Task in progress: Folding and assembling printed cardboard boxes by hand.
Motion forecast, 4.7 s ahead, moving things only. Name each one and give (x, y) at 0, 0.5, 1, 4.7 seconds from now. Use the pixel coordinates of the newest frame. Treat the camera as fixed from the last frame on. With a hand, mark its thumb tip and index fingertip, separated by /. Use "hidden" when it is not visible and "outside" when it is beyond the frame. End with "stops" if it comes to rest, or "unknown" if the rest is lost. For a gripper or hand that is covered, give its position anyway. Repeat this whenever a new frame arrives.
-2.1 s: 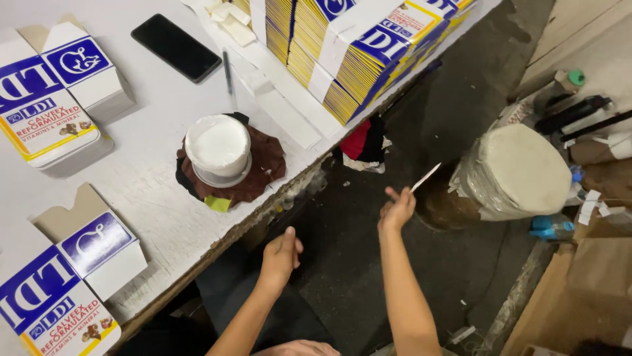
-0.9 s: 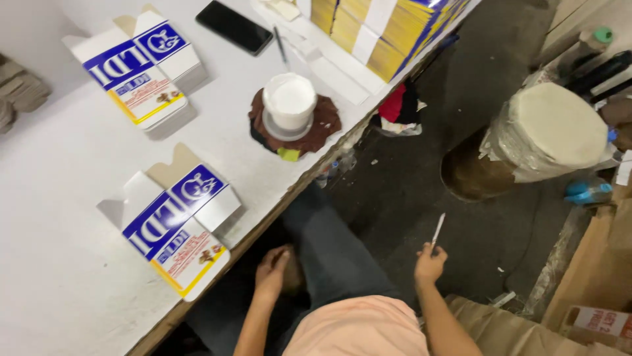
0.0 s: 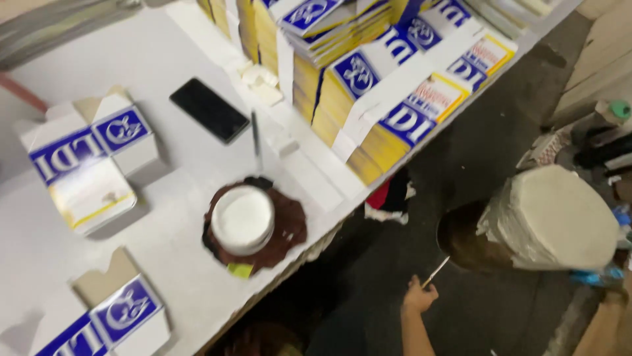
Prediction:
thin wooden stick: (433, 275) (449, 279) (494, 328) hidden
left hand: (292, 353)/(281, 325) (414, 297)/(418, 297) (361, 246)/(354, 235) (502, 99)/(487, 99)
right hand: (417, 274)/(430, 282) (437, 292)/(452, 293) (480, 335)/(495, 341) outside

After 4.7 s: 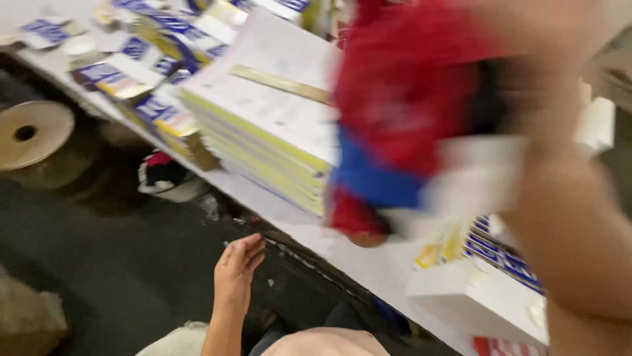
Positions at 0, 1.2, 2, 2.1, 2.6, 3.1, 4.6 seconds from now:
multicolored patchwork rag: (415, 119) outside outside outside outside outside outside
left hand: (240, 242)/(253, 237) outside outside outside outside outside outside
right hand: (417, 72)/(416, 61) (5, 192)/(20, 192) outside/(0, 84) outside outside outside outside

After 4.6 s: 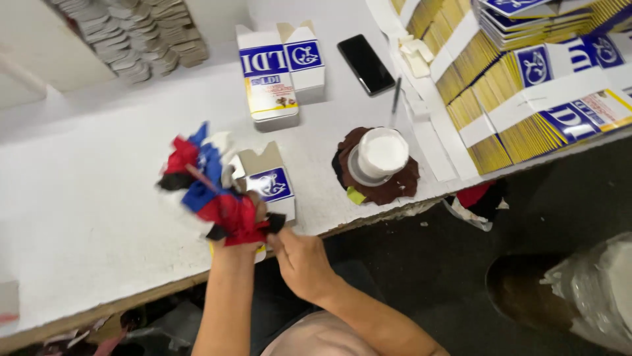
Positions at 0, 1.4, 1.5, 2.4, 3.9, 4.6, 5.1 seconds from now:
thin wooden stick: (222, 196) (417, 217) (433, 228) (229, 274) (189, 283) (128, 352) outside
multicolored patchwork rag: (217, 190) (440, 264) (455, 257) (463, 201) (457, 186) stops
left hand: (167, 209)/(185, 189) (446, 263)/(440, 231) (459, 276)/(451, 233) (247, 271)/(252, 259) (207, 286)/(199, 279) outside outside/(56, 343)
right hand: (272, 238)/(279, 246) (492, 294)/(461, 267) (488, 298)/(474, 273) (490, 201)/(488, 194) (338, 257)/(326, 240) (147, 352)/(140, 348) outside/(121, 353)

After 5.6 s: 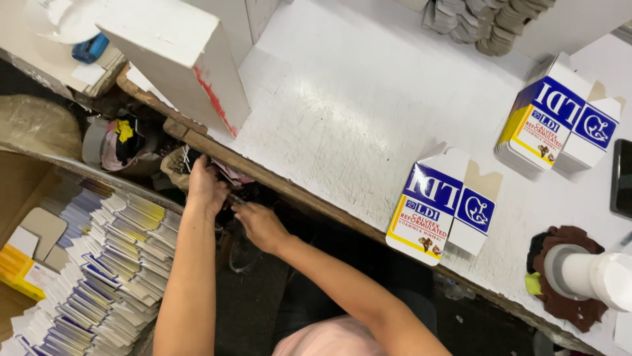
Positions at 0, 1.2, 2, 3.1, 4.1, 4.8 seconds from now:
white glue cup on brown cloth mat: (591, 277) (591, 277) (591, 277) (591, 277) (610, 295) outside
flat printed LDI carton: (439, 206) (439, 206) (445, 217) (453, 224) (450, 224) (457, 233)
left hand: (203, 154)/(226, 157) (445, 210)/(431, 163) (439, 221)/(430, 175) (442, 239)/(433, 185) (440, 239)/(431, 185) (446, 248)/(437, 193)
right hand: (236, 216)/(233, 208) (515, 298)/(516, 302) (567, 327)/(581, 321) outside outside (608, 304)/outside

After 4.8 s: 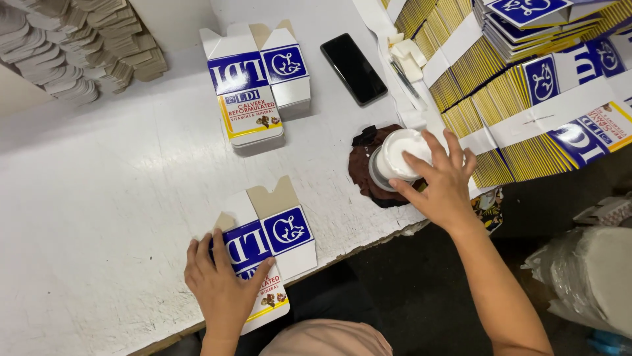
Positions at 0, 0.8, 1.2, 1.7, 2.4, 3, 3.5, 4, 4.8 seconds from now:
flat printed LDI carton: (261, 247) (271, 256) (262, 258) (271, 255) (280, 267) (263, 261) (264, 254) (238, 303) (238, 303)
flat printed LDI carton: (252, 81) (252, 81) (252, 81) (252, 81) (252, 81) (252, 81) (253, 72) (268, 234) (267, 249)
left hand: (270, 262)/(215, 234) (281, 270)/(228, 242) (281, 267)/(228, 242) (282, 269)/(229, 243) (248, 256)/(236, 241) (231, 243)/(219, 239) (279, 248)/(276, 221) (232, 238)/(246, 236) (236, 222)/(246, 217)
right hand: (394, 185)/(408, 159) (313, 206)/(301, 197) (275, 238)/(252, 225) (314, 206)/(297, 195) (323, 206)/(325, 176) (283, 214)/(278, 183) (232, 129)/(258, 74) (296, 221)/(290, 176) (299, 226)/(303, 176)

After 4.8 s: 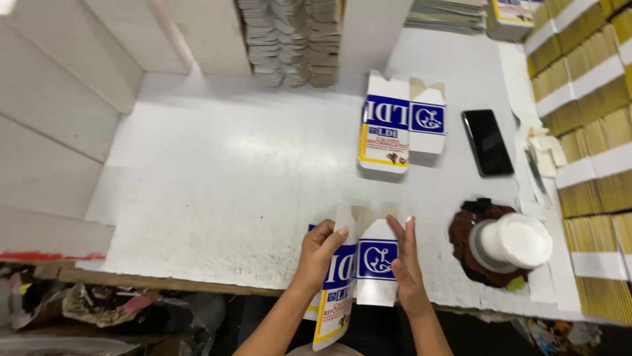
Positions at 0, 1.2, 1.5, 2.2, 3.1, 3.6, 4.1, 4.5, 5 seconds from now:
flat printed LDI carton: (354, 267) (357, 274) (357, 270) (352, 270) (344, 272) (349, 280) (341, 276) (334, 276) (325, 275)
flat printed LDI carton: (397, 121) (397, 121) (397, 121) (397, 121) (397, 121) (397, 121) (397, 121) (397, 121) (373, 204)
left hand: (338, 231)/(342, 231) (357, 277)/(331, 230) (354, 278)/(326, 234) (348, 281)/(323, 238) (348, 280)/(316, 241) (337, 267)/(321, 249) (316, 244)/(311, 239) (358, 277)/(366, 255) (334, 252)/(335, 227)
right hand: (396, 260)/(410, 218) (413, 263)/(443, 229) (499, 260)/(529, 237) (506, 264)/(526, 248) (363, 260)/(351, 239) (394, 255)/(412, 225) (376, 249)/(381, 223) (370, 219)/(392, 183) (357, 266)/(381, 199)

